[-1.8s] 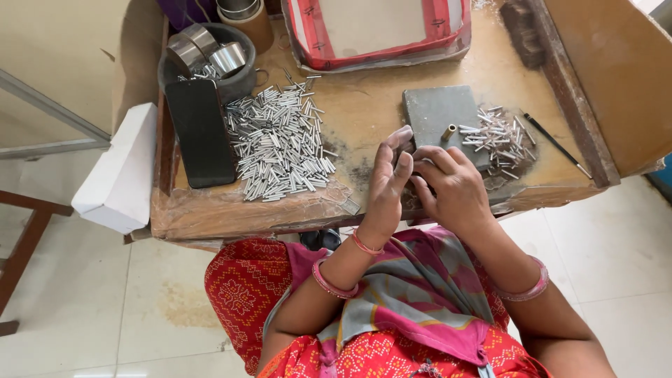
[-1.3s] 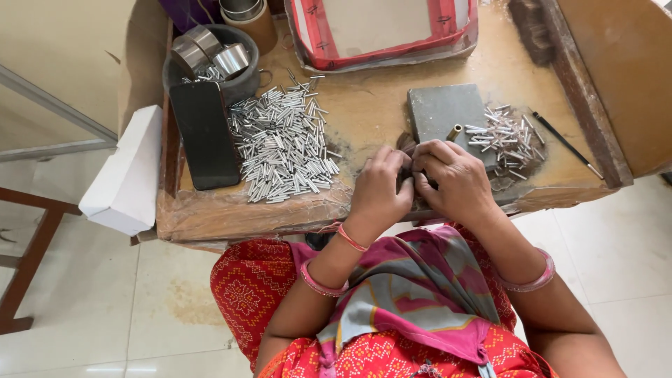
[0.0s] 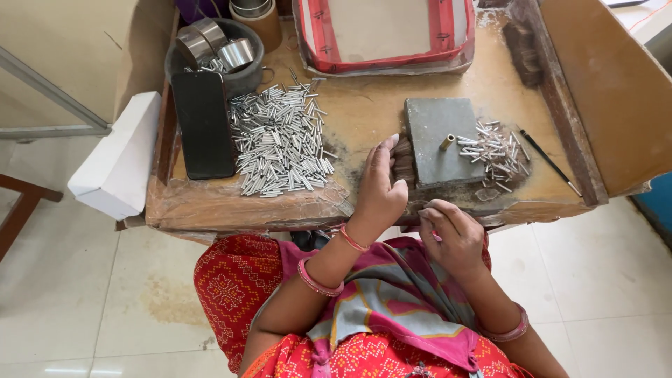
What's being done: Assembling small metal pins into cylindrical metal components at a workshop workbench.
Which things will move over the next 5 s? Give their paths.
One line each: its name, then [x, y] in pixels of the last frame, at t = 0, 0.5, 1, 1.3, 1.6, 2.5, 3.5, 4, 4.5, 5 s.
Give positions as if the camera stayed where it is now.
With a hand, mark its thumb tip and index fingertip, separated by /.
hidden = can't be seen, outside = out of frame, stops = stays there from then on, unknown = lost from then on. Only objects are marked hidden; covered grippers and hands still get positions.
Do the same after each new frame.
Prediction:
small tuft of brown bristles: hidden [465, 208] [473, 199] [473, 202] [474, 204] [476, 204] [474, 211] [474, 212] [474, 209] [469, 240]
left hand: [395, 181]/[393, 138] [403, 201]/[409, 163] [408, 191]/[410, 176] [405, 197]/[411, 179] [405, 199]/[409, 184] [411, 206]/[420, 191] [415, 209]/[425, 190] [415, 209]/[424, 190] [427, 206]/[438, 187] [469, 244]/[479, 232]
right hand: [425, 217]/[426, 211] [468, 206]/[473, 202] [479, 200]/[482, 198] [480, 199]/[484, 200] [479, 203]/[484, 202] [480, 204]/[486, 203] [482, 209]/[488, 208] [481, 209]/[488, 208] [483, 212]/[488, 207] [469, 245]/[461, 239]

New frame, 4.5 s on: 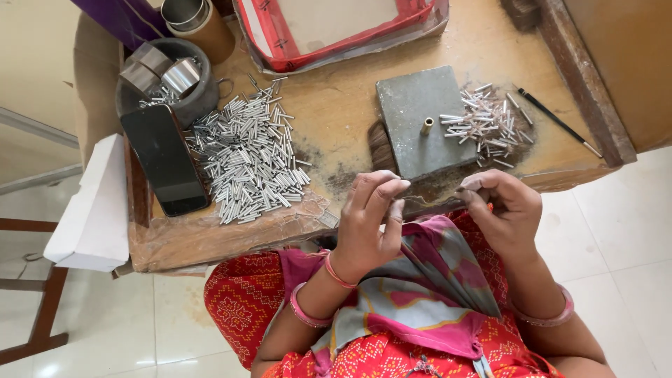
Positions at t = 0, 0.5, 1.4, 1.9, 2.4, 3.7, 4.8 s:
small tuft of brown bristles: [458, 191] [447, 232] [433, 228] [436, 227] [439, 224] [444, 232] [448, 232]
left hand: [395, 202]/[400, 182] [441, 243]/[447, 230] [432, 232]/[428, 233] [434, 231]/[431, 231] [439, 229]/[433, 231] [445, 232]/[435, 231] [447, 233]/[438, 232]
right hand: [469, 192]/[472, 186] [454, 232]/[447, 226] [433, 242]/[444, 227] [438, 237]/[448, 226] [443, 234]/[450, 224] [448, 239]/[451, 231] [449, 237]/[454, 228]

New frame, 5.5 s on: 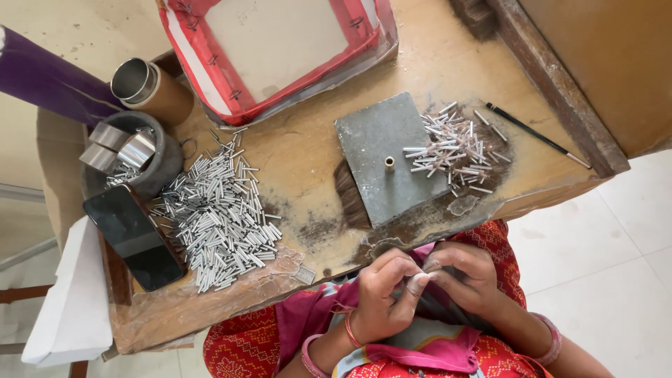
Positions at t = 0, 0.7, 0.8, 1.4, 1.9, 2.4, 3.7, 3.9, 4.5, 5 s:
small brass tube: [388, 164] [388, 164] [388, 164] [388, 164] [388, 164] [388, 164] [388, 164] [388, 164] [388, 193] [392, 199]
small tuft of brown bristles: [426, 274] [429, 274] [429, 274] [431, 274] [432, 277] [437, 268] [429, 278] [428, 261] [427, 236] [399, 204]
left hand: [424, 276]/[418, 276] [424, 278]/[415, 280] [425, 279]/[415, 281] [427, 281]/[417, 280] [429, 282]/[418, 282] [433, 303]/[426, 266] [430, 280]/[431, 281] [418, 260]/[419, 260] [402, 205]/[381, 200] [392, 217]/[381, 210]
right hand: [430, 274]/[432, 267] [431, 277]/[436, 270] [432, 278]/[437, 271] [432, 275]/[437, 270] [433, 278]/[438, 272] [451, 269]/[446, 265] [438, 286]/[439, 281] [439, 258]/[438, 255] [438, 233]/[432, 231] [408, 201]/[408, 199]

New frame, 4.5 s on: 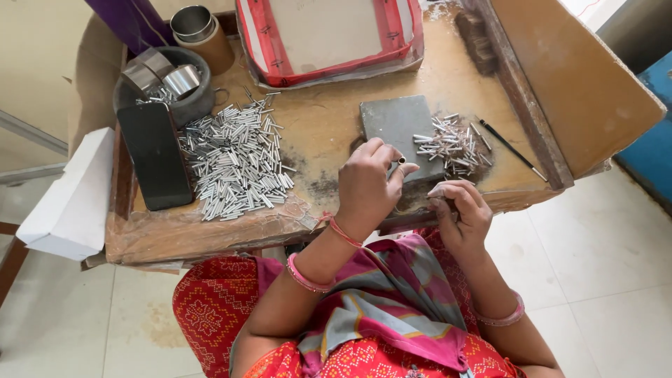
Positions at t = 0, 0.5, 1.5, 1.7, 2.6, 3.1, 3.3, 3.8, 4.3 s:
small brass tube: [401, 161] [404, 166] [404, 170] [406, 167] [408, 169] [411, 173] [412, 173] [413, 177] [413, 178]
small tuft of brown bristles: [429, 196] [414, 164] hidden hidden hidden hidden hidden hidden hidden
left hand: [415, 166]/[398, 160] [405, 176]/[396, 168] [404, 178]/[398, 168] stops
right hand: [439, 196]/[435, 191] [421, 163]/[422, 161] [414, 180]/[410, 155] [412, 177]/[421, 148] [411, 174]/[408, 152] [414, 176]/[414, 158] [414, 177]/[414, 161] stops

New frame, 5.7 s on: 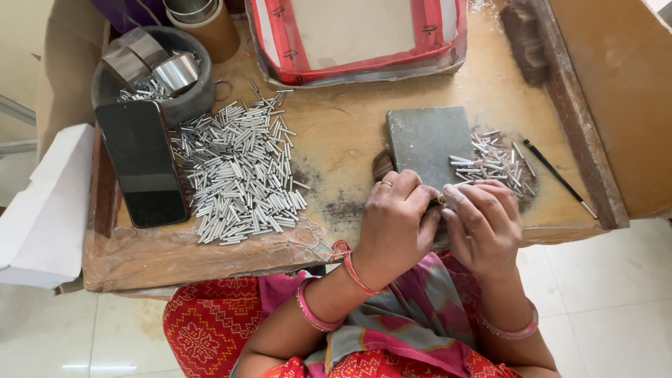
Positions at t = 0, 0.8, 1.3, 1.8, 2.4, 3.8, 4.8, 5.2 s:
left hand: [438, 211]/[434, 199] [438, 212]/[435, 200] [436, 212]/[431, 201] [436, 211]/[433, 196] [444, 209]/[441, 197] [434, 213]/[433, 190] [424, 212]/[438, 187] [406, 202]/[417, 190]
right hand: [447, 203]/[450, 187] [447, 206]/[454, 187] [446, 206]/[452, 189] [448, 203]/[451, 188] [453, 206]/[458, 191] [446, 203]/[446, 197] [450, 211]/[454, 192] [438, 211]/[433, 189]

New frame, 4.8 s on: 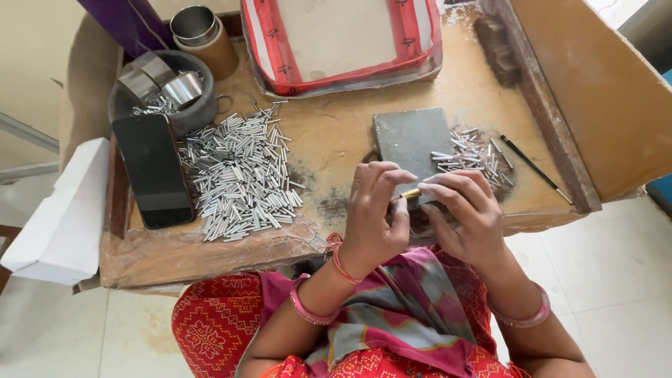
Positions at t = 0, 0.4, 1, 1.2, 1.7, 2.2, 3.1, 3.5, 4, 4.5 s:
small brass tube: [411, 194] [412, 197] [424, 189] [429, 192] [428, 198] [422, 179] stops
small tuft of brown bristles: hidden hidden hidden hidden hidden hidden [440, 221] [428, 240] [440, 223] [424, 225]
left hand: [402, 202]/[412, 177] [386, 195]/[394, 182] [402, 228]/[406, 174] [402, 222]/[417, 172] [408, 214]/[422, 192] [420, 193]/[415, 174] [426, 219]/[420, 218] [422, 248]/[421, 244] [310, 175]/[313, 169] [395, 225]/[402, 218]
right hand: [428, 201]/[428, 183] [418, 203]/[410, 181] [430, 195]/[442, 168] [431, 196]/[448, 169] [430, 199]/[443, 170] [426, 184]/[429, 170] [475, 215]/[474, 213] [440, 251]/[441, 240] [451, 218]/[452, 213] [439, 225]/[441, 222]

